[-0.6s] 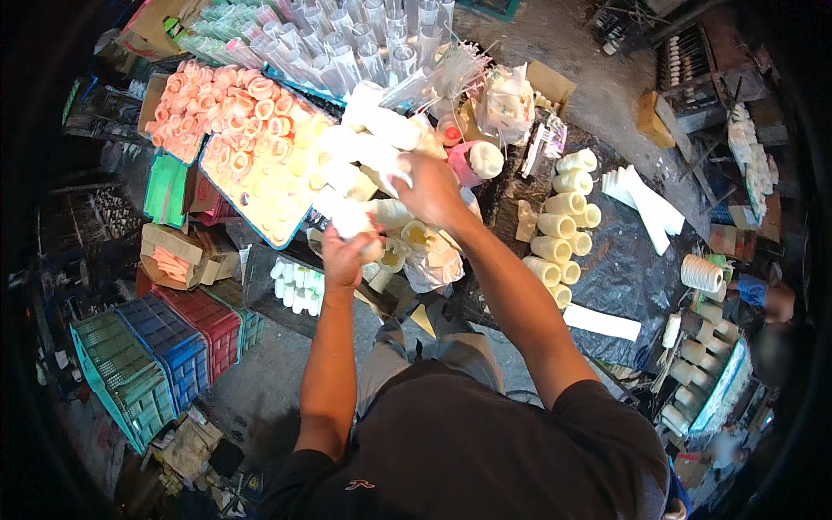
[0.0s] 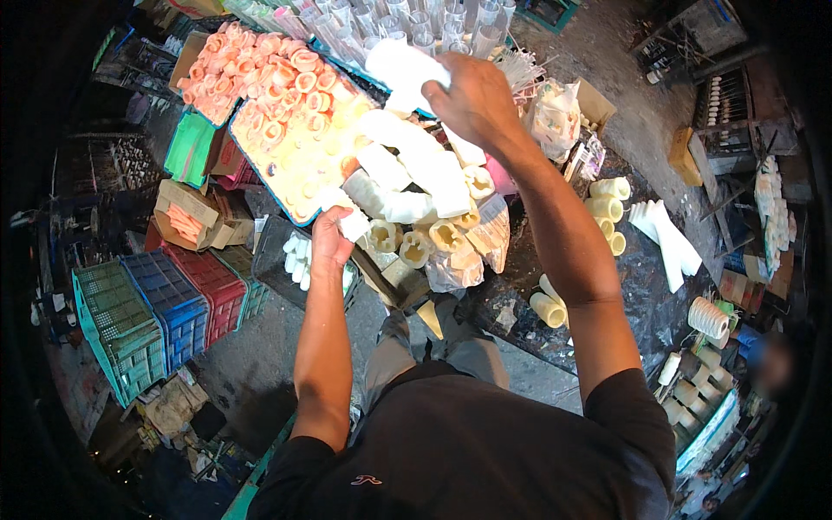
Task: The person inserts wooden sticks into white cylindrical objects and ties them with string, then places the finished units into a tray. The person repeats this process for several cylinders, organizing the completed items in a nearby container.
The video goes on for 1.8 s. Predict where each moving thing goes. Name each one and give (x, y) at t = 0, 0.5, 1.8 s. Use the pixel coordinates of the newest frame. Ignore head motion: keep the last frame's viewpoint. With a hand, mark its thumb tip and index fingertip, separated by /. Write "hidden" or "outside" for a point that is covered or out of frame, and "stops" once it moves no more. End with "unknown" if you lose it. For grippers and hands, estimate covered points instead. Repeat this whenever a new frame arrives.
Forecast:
small white cylinder: (352, 225) (355, 224) (325, 284)
large white cylindrical mold: (407, 68) (417, 108) hidden
left hand: (346, 210)/(346, 199) (345, 211)/(351, 197) (333, 292)/(331, 285)
right hand: (433, 88)/(442, 73) (428, 139)/(451, 116) (408, 360)/(419, 350)

